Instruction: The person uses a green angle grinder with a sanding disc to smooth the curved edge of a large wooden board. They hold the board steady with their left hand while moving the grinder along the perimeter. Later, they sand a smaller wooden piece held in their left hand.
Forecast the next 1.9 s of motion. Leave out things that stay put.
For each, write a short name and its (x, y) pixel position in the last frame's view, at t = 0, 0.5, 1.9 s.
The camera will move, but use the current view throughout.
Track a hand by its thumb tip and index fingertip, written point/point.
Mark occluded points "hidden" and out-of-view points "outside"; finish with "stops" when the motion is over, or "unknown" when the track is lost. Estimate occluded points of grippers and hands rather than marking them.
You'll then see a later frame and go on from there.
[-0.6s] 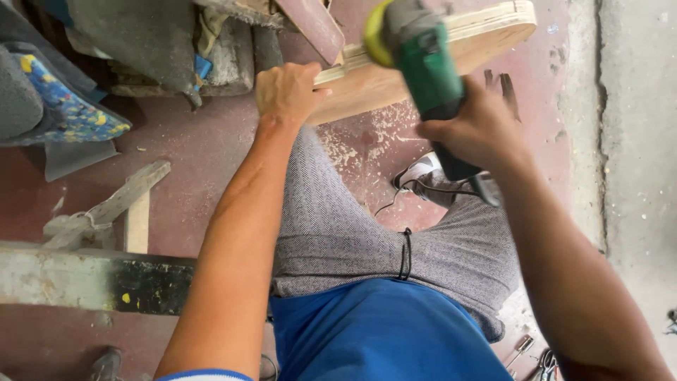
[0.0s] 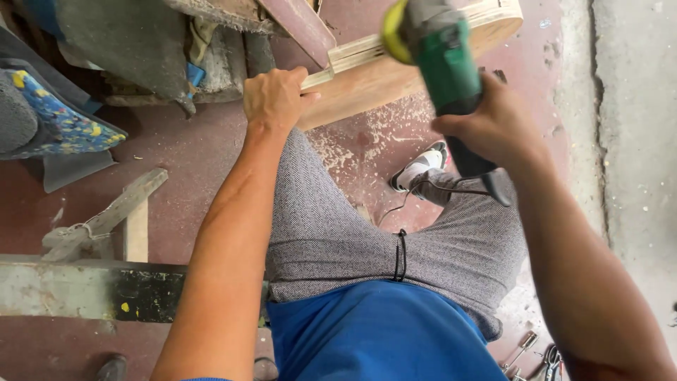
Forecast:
green angle grinder with sanding disc: (445, 72) (458, 68) (423, 76)
right hand: (433, 127)/(455, 92) (438, 120)/(460, 86) (418, 130)/(439, 91)

